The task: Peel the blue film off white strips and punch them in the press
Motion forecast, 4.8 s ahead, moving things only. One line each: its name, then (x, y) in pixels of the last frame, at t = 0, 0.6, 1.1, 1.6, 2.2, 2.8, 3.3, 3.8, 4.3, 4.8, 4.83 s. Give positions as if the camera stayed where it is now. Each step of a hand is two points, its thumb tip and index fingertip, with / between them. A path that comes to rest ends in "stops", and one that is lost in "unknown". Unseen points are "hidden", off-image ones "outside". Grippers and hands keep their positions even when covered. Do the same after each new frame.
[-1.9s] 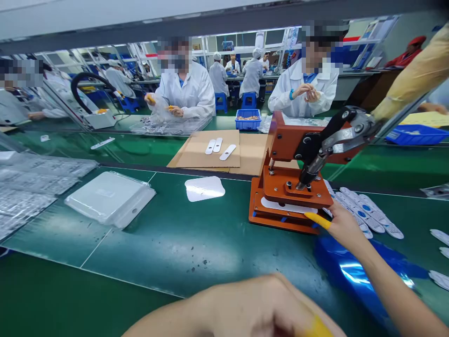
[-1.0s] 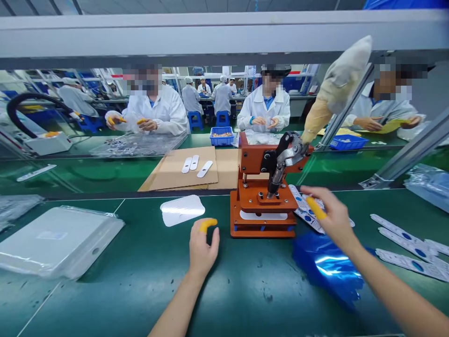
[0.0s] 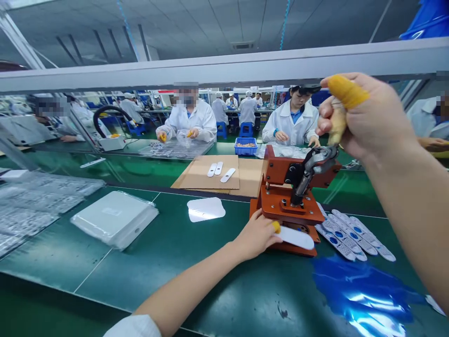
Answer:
padded press lever: (338, 110) (358, 127) stops
white strip with cover: (293, 238) (225, 172) (228, 172) (228, 172) (228, 172) (228, 172) (228, 172) (228, 172) hidden hidden hidden
white strip with display panel: (335, 242) (330, 235) (339, 242) (358, 259) (290, 285) (282, 288) (231, 234) (272, 262) (303, 239) (290, 228) (291, 229)
blue protective film: hidden hidden hidden (356, 258) (291, 283) (282, 288) (310, 279) hidden hidden hidden hidden
left hand: (281, 244)/(277, 237) (227, 177)/(226, 170) unknown
right hand: (328, 82)/(328, 81) (320, 222)/(322, 220) unknown

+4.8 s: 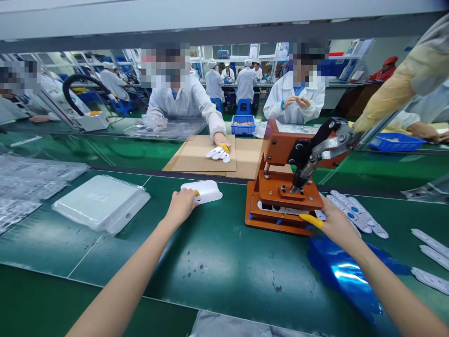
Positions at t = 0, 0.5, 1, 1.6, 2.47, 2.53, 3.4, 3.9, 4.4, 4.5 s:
padded press lever: (407, 82) (407, 82) (407, 82) (407, 82) (440, 118) (357, 187) (426, 64) stops
white cover strip with hole: (200, 195) (241, 229) (294, 231) (285, 209) (303, 204) (298, 207) (263, 230) (220, 150) (225, 148) (225, 148)
white strip with display panel: (330, 223) (330, 223) (330, 223) (330, 223) (330, 223) (330, 223) (330, 223) (326, 228) (308, 256) (295, 251)
blue protective film: hidden hidden hidden hidden hidden hidden hidden hidden (308, 258) (295, 251)
left hand: (197, 202)/(198, 199) (230, 216)/(225, 231) (262, 211)/(262, 224) (258, 209)/(260, 198) (229, 199)/(232, 195) (231, 202)/(235, 198) (248, 233)/(247, 227) (225, 166)/(224, 162) (310, 271)/(306, 267) (309, 258)/(304, 284)
right hand: (302, 212)/(301, 200) (312, 231)/(311, 217) (313, 243)/(311, 227) (299, 212)/(299, 201) (408, 118)/(315, 148) (336, 167)/(323, 179) (433, 105)/outside (341, 239)/(332, 232) (320, 261)/(312, 247) (303, 250)/(292, 234)

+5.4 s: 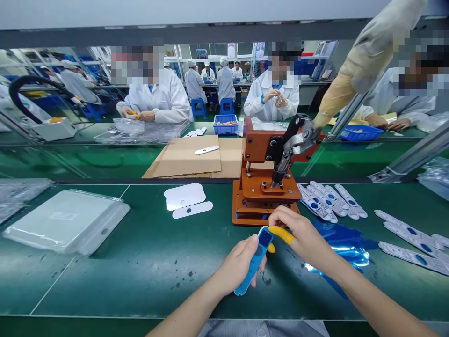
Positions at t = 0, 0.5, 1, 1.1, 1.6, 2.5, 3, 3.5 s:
white cover strip with hole: (192, 210) (192, 210) (192, 210) (192, 210) (193, 211) (201, 235) (271, 233) (267, 205)
white strip with display panel: (254, 262) (226, 234) (243, 239) (254, 244) (279, 211) (267, 206) (267, 206) hidden
blue protective film: (254, 263) (254, 252) (330, 256) hidden hidden hidden hidden hidden
left hand: (257, 233)/(264, 267) (210, 215)/(224, 217) (239, 238)/(231, 226) (252, 249)/(240, 230) (192, 222)/(196, 213) (196, 227)/(196, 240) (253, 217)/(254, 230) (240, 210)/(240, 196)
right hand: (275, 226)/(271, 232) (288, 263)/(283, 267) (337, 256)/(333, 241) (304, 263)/(300, 241) (294, 219)/(293, 207) (297, 226)/(295, 213) (293, 242)/(290, 225) (285, 209)/(283, 200)

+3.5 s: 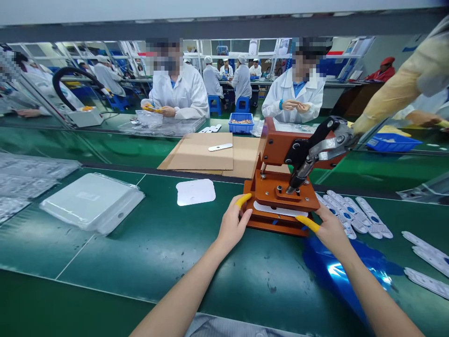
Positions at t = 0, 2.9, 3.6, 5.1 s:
white cover strip with hole: (281, 210) (217, 160) stops
white strip with display panel: hidden (302, 241) (270, 251) (272, 251)
blue protective film: hidden (301, 245) (271, 249) hidden
left hand: (251, 210)/(252, 197) (293, 262)/(292, 249) (277, 246)/(273, 268) (270, 255)/(260, 229)
right hand: (299, 216)/(297, 206) (317, 252)/(306, 239) (285, 233)/(287, 236) (295, 271)/(294, 249)

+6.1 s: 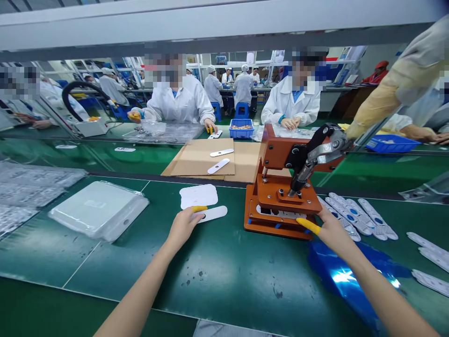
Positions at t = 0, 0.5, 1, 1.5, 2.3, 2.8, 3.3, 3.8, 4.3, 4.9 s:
padded press lever: (393, 86) (393, 86) (393, 86) (393, 86) (362, 80) (347, 76) (410, 72) stops
white cover strip with hole: (209, 214) (282, 243) (285, 214) (283, 213) (281, 212) (285, 214) (223, 198) (219, 162) stops
white strip with display panel: (330, 219) (330, 219) (330, 219) (330, 219) (330, 219) (330, 219) (330, 219) (324, 212) (348, 265) (297, 254)
blue protective film: (330, 219) (330, 219) (330, 219) (330, 219) (330, 219) (330, 219) (330, 219) (323, 212) (314, 226) (294, 254)
left hand: (202, 213)/(203, 212) (271, 225)/(275, 229) (250, 213)/(251, 199) (253, 215)/(259, 208) (223, 202)/(226, 198) (279, 216)/(277, 213) (218, 203)/(216, 202) (225, 176)/(226, 175) (308, 281)/(311, 251) (304, 258)/(301, 290)
right hand: (302, 218)/(301, 208) (298, 257)/(296, 237) (307, 221)/(305, 211) (299, 217)/(300, 207) unknown

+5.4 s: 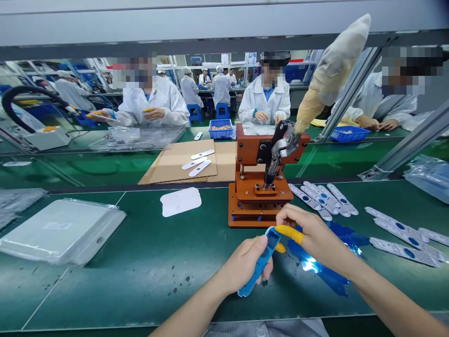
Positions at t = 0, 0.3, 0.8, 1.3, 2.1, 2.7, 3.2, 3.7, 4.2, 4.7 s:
white strip with display panel: (259, 262) (252, 259) (211, 216) (246, 236) (250, 241) (263, 208) (261, 208) (261, 207) hidden hidden
blue protective film: (259, 263) (251, 265) (307, 248) (283, 226) (276, 233) (271, 238) stops
white cover strip with hole: hidden hidden hidden hidden hidden (181, 203) (191, 212) (261, 234) (265, 207) (261, 209)
left hand: (266, 234)/(269, 273) (251, 223)/(266, 248) (202, 208)/(209, 205) (241, 237)/(237, 227) (249, 249)/(243, 227) (176, 215)/(178, 210) (184, 212)/(186, 216) (251, 219)/(250, 234) (232, 211)/(233, 200) (237, 213)/(241, 205)
right hand: (282, 226)/(281, 232) (279, 240)/(271, 241) (344, 251)/(342, 246) (303, 244)/(295, 234) (277, 253)/(276, 235) (280, 209)/(278, 203) (281, 210)/(279, 203) (277, 245)/(274, 226) (284, 212)/(283, 203) (282, 212)/(279, 206)

